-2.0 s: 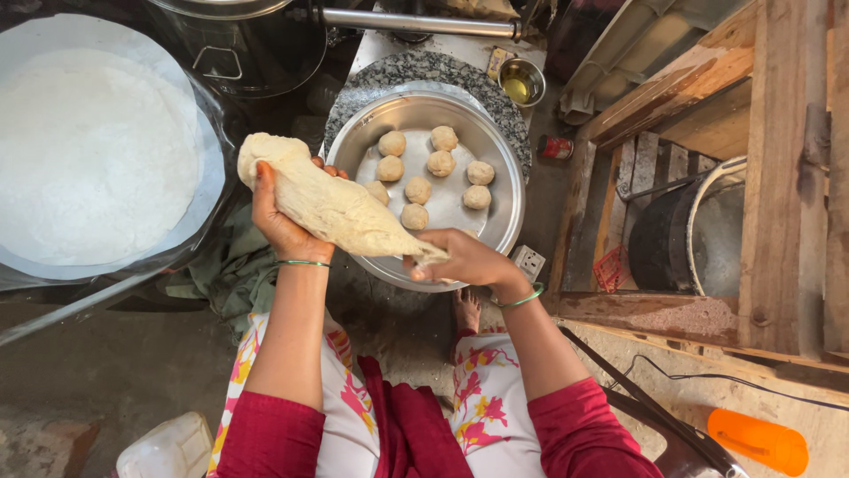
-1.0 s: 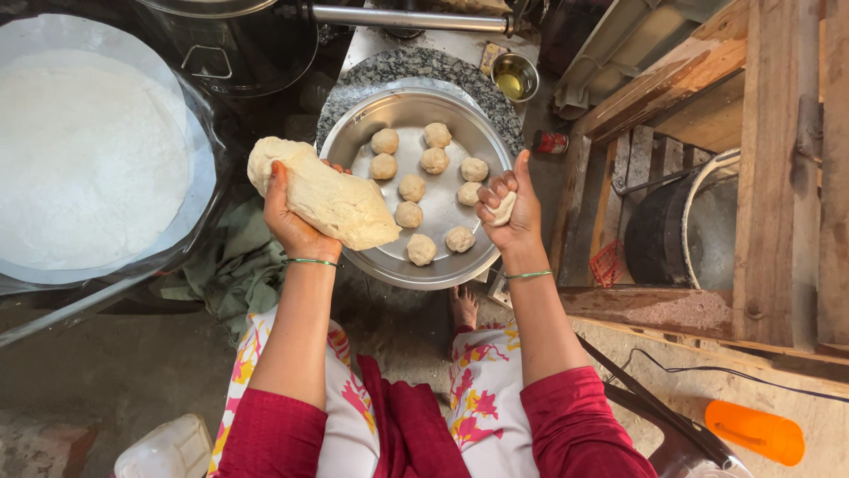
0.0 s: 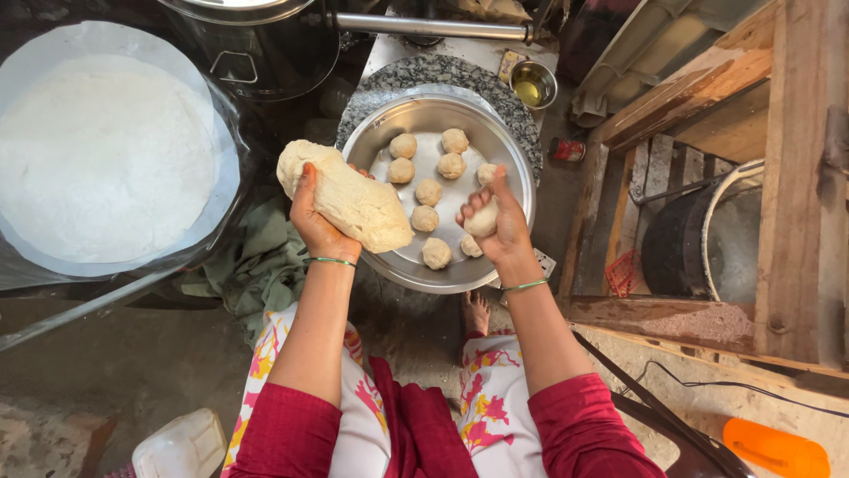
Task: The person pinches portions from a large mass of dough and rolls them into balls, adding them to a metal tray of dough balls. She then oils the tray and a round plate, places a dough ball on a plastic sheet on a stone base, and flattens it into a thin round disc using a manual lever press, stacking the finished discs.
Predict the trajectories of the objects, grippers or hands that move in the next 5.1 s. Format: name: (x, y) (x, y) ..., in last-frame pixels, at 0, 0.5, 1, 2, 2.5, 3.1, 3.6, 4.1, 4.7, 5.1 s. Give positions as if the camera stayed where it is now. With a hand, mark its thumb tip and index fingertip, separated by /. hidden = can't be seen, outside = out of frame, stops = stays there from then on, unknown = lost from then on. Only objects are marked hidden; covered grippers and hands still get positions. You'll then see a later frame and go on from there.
large dough mass: (344, 197) (332, 193) (351, 196) (372, 196) (374, 203) (391, 195) (370, 199) (357, 203) (354, 198) (304, 190)
small dough ball: (483, 218) (405, 244) stops
small dough ball: hidden hidden hidden hidden hidden hidden hidden hidden (446, 259) (542, 201)
left hand: (303, 168)/(329, 158) (281, 172)/(315, 156) (302, 170)/(337, 158) (340, 181)/(364, 163) (347, 182)/(371, 166) (377, 187)/(388, 170) (332, 176)/(351, 159) (321, 176)/(341, 160) (302, 174)/(322, 157) (255, 174)/(275, 155)
right hand: (499, 171)/(486, 195) (437, 203)/(424, 210) (556, 130)/(559, 129) (573, 101)/(569, 91) (493, 211)/(489, 210) (403, 254)/(414, 206) (407, 258)/(404, 244) (408, 252)/(397, 244) (438, 228)/(432, 253) (575, 164)/(543, 185)

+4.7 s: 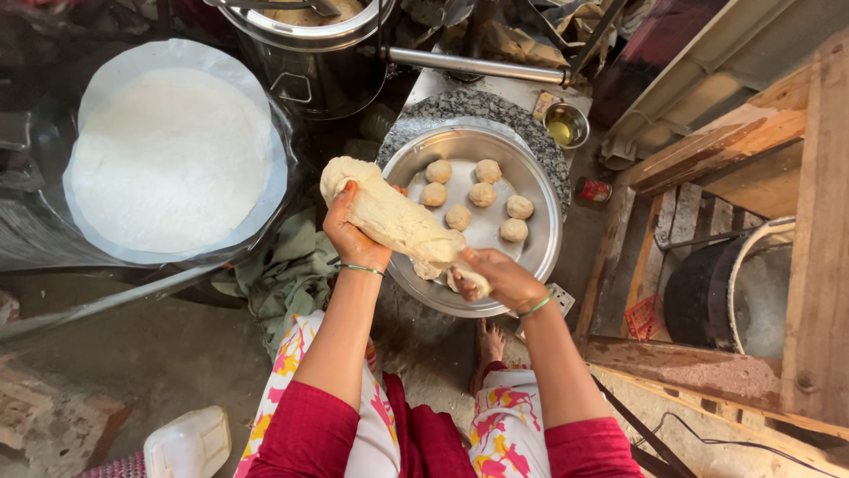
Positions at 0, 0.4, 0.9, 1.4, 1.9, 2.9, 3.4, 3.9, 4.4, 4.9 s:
large dough mass: (390, 215) (346, 203) (370, 209) (365, 208) (366, 209) (370, 210) (372, 212) (376, 213) (378, 212) (397, 214)
small dough ball: (471, 281) (569, 235) (538, 234) (525, 239) (525, 217) (533, 232) (528, 237) (528, 235) (477, 254) (477, 254)
left hand: (347, 188)/(366, 174) (304, 184)/(323, 169) (337, 186)/(354, 171) (327, 189)/(342, 173) (330, 186)/(343, 173) (337, 188)/(353, 175) (340, 188)/(359, 176) (343, 189)/(361, 177) (345, 188)/(363, 177) (377, 195)/(390, 181)
right hand: (466, 251)/(457, 274) (604, 203)/(571, 220) (564, 205)/(540, 227) (530, 215)/(531, 205) (547, 209)/(538, 205) (544, 196)/(529, 198) (534, 201)/(532, 204) (541, 201)/(532, 221) (471, 231)/(477, 225) (407, 274)/(406, 258)

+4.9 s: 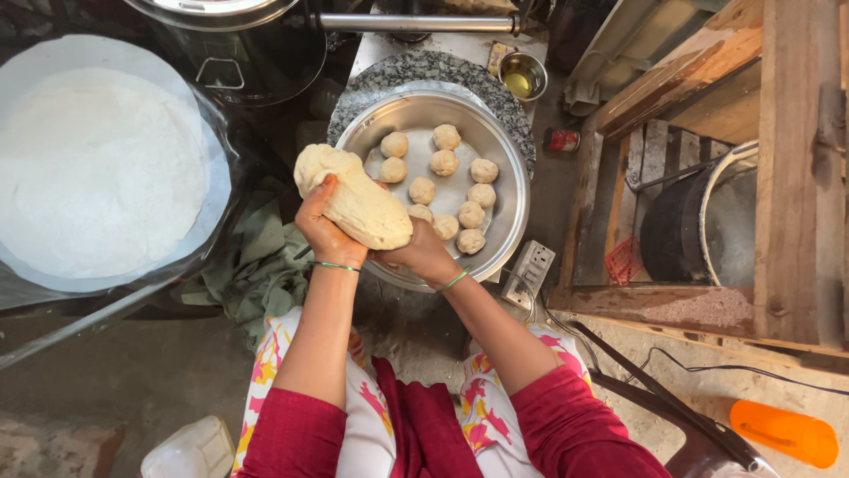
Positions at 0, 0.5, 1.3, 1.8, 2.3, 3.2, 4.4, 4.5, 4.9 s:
large dough mass: (353, 198) (340, 207) (324, 199) (328, 198) (327, 199) (326, 199) (358, 196) stops
small dough ball: hidden hidden (472, 209) (497, 210) (481, 201) (491, 183) (443, 201) stops
left hand: (326, 181)/(339, 164) (298, 181)/(317, 164) (285, 177)/(299, 162) (292, 179)/(307, 163) (293, 179)/(302, 163) (294, 182)/(300, 164) (326, 182)/(337, 167) (340, 187)/(359, 165) (362, 186)/(361, 156)
right hand: (373, 259)/(371, 242) (377, 275)/(380, 266) (470, 189)/(462, 172) (521, 158)/(508, 187) (485, 177)/(474, 176) (502, 161)/(483, 155) (386, 260)/(392, 194) (377, 258)/(378, 204) (378, 260)/(375, 244)

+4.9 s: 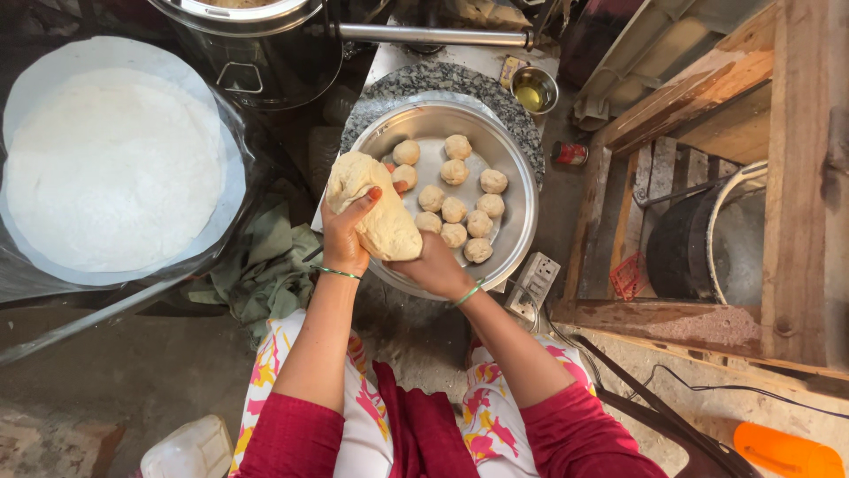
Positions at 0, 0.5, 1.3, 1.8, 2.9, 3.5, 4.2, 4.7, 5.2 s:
large dough mass: (373, 206) (368, 207) (365, 201) (316, 200) (324, 200) (324, 201) (330, 201) (338, 199) (391, 196)
small dough ball: hidden hidden (457, 243) (498, 197) (511, 206) (527, 207) (522, 210) (467, 194) (467, 194)
left hand: (376, 193)/(375, 163) (357, 183)/(363, 164) (325, 175)/(337, 161) (279, 177)/(286, 164) (287, 175)/(294, 163) (287, 177)/(295, 164) (292, 176)/(303, 165) (302, 176)/(317, 164) (381, 201)/(383, 163)
right hand: (387, 266)/(385, 249) (389, 280)/(392, 270) (454, 227)/(442, 237) (547, 182)/(490, 190) (513, 189)/(513, 181) (547, 161)/(536, 183) (512, 184)/(532, 186) (513, 172)/(507, 167) (401, 243)/(398, 213)

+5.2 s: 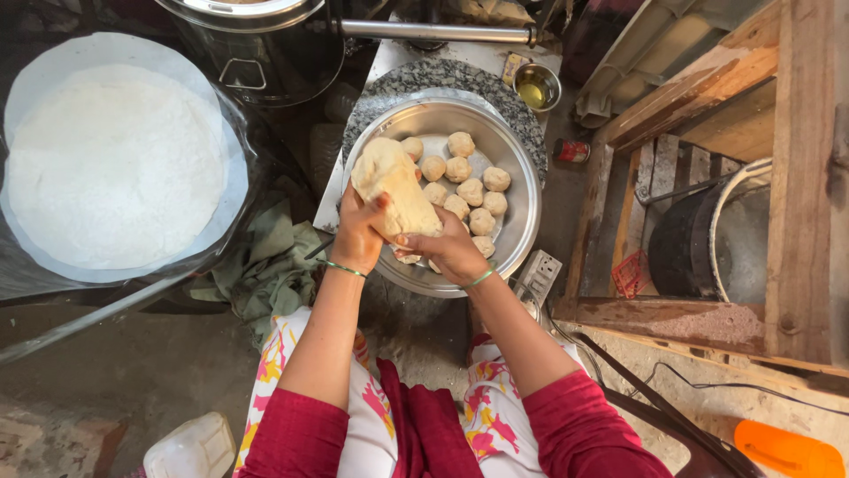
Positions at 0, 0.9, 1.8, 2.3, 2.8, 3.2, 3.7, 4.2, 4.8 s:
large dough mass: (395, 193) (458, 208) (388, 235) (395, 223) (384, 218) (378, 218) stops
small dough ball: hidden hidden (539, 192) (516, 190) (529, 188) (526, 182) (516, 192) (503, 179) (521, 198)
left hand: (386, 198)/(388, 160) (458, 245)/(428, 175) (408, 223)/(411, 208) (395, 193)/(394, 182) (371, 181)/(375, 174) (361, 179)/(367, 174) (357, 179)/(363, 175) stops
right hand: (405, 241)/(401, 210) (497, 172)/(493, 181) (572, 158)/(548, 165) (532, 161)/(520, 172) (548, 165)/(543, 169) (546, 156)/(536, 160) (547, 160)/(532, 182) (527, 160)/(511, 157) (544, 163)/(531, 180)

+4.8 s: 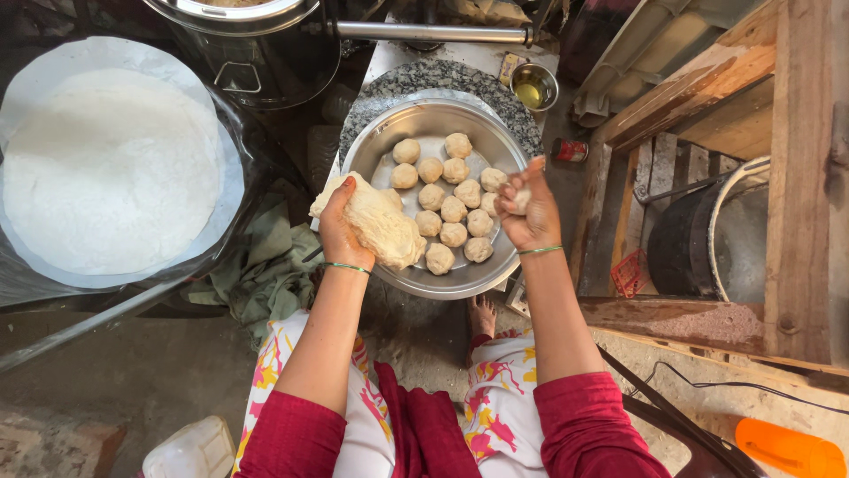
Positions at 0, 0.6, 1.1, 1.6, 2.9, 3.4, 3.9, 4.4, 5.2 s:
large dough mass: (371, 220) (376, 217) (407, 209) (444, 229) (358, 204) (361, 207) (362, 209) (361, 209) (372, 194)
small dough ball: (519, 199) (506, 199) (480, 158) stops
small dough ball: hidden hidden hidden hidden (513, 183) (487, 203) (476, 201) (480, 208) hidden
left hand: (347, 181)/(358, 176) (357, 183)/(363, 175) (369, 187)/(391, 167) (454, 258)/(450, 193) (344, 186)/(349, 174) (348, 186)/(351, 174) (348, 187)/(350, 174) (347, 187)/(348, 174) (363, 184)/(354, 165)
right hand: (541, 164)/(528, 181) (516, 169)/(507, 168) (458, 194)/(433, 194) (434, 209)/(445, 209) (535, 174)/(520, 170) (483, 182)/(484, 169) (497, 167)/(484, 179) (480, 184)/(477, 178) (429, 208)/(427, 177)

